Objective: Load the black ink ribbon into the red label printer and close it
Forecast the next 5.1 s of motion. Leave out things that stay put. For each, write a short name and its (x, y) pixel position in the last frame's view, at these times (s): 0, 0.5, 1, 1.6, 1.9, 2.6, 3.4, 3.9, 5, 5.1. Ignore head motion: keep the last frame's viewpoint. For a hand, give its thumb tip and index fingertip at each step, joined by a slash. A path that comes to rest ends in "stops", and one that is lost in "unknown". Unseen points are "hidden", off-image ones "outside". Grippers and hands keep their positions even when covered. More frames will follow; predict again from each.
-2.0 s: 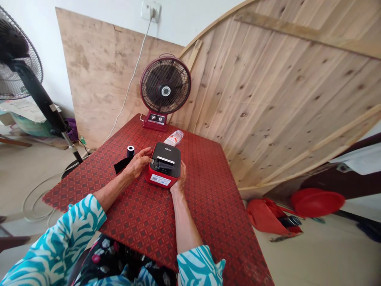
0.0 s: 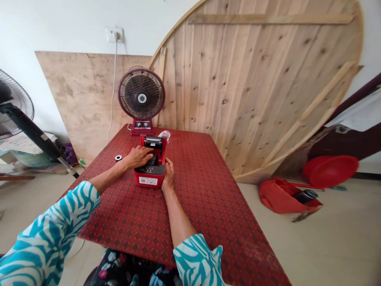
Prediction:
black ink ribbon roll: (118, 159) (118, 159) (118, 159) (118, 159) (118, 159) (118, 159) (120, 161) (140, 153) (153, 165) (153, 165)
black ink ribbon roll: (152, 160) (150, 160) (151, 159) (151, 152) (128, 142) (131, 151) stops
left hand: (153, 156)/(154, 151) (150, 161)/(156, 161) (152, 159)/(156, 158) (148, 159)/(150, 153) (130, 148)/(131, 142) (130, 152)/(133, 149) (122, 165)/(124, 158) (139, 157)/(144, 149) (149, 169)/(150, 163) (150, 168)/(151, 163)

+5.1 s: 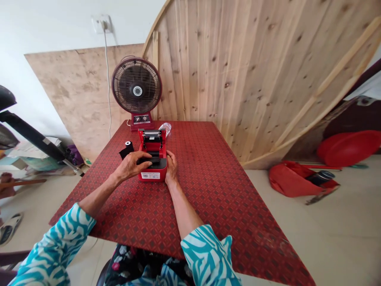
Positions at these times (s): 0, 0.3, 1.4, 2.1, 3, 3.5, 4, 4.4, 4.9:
left hand: (151, 163)/(152, 159) (151, 164)/(152, 164) (149, 174)/(153, 172) (145, 156)/(143, 149) unknown

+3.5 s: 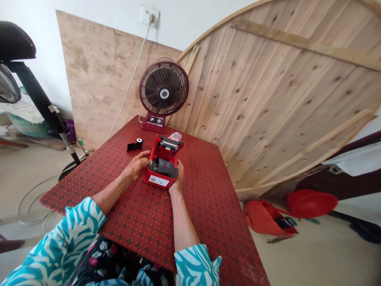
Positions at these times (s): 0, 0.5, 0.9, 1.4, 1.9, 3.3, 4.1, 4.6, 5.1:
black ink ribbon roll: (165, 164) (165, 164) (163, 160) (165, 159) (167, 155) (142, 143) (147, 152) (135, 151) (135, 151)
black ink ribbon roll: (139, 143) (139, 143) (139, 143) (139, 143) (139, 143) (139, 143) (139, 143) (126, 151) (143, 133)
left hand: (150, 163)/(152, 152) (157, 157)/(160, 150) (165, 161)/(167, 161) (163, 164)/(168, 161) (162, 159)/(167, 151) (138, 145)/(139, 143) (142, 153)/(146, 150) (140, 153)/(146, 152) (147, 131)/(148, 125)

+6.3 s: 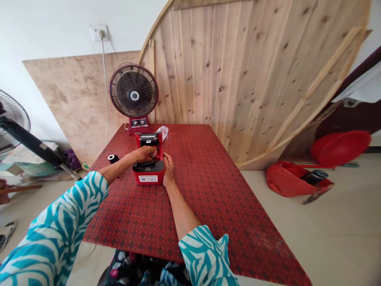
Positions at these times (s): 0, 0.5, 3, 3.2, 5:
left hand: (152, 161)/(155, 157) (147, 164)/(148, 158) (141, 182)/(148, 180) (132, 160)/(134, 154) (136, 163)/(137, 151)

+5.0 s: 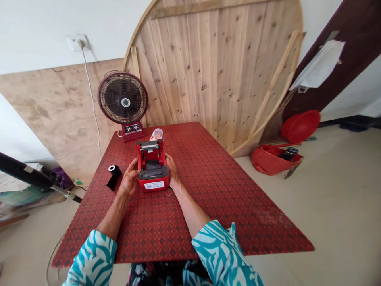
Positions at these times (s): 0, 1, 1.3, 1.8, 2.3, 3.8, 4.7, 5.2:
black ink ribbon roll: (114, 171) (114, 171) (114, 171) (114, 171) (114, 171) (117, 164) (151, 165) (155, 167)
black ink ribbon roll: (152, 166) (150, 165) (151, 163) (154, 160) (124, 147) (128, 161) stops
left hand: (140, 171)/(139, 159) (152, 162)/(154, 163) (152, 165)/(156, 165) (150, 165)/(156, 160) (126, 151)/(128, 140) (120, 167)/(117, 160) (150, 167)/(156, 164) (151, 171)/(151, 163)

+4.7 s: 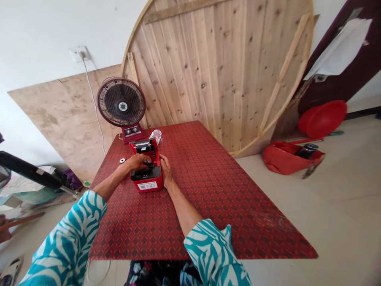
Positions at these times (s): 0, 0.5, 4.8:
left hand: (146, 168)/(152, 165) (143, 172)/(145, 165) (135, 173)/(136, 164)

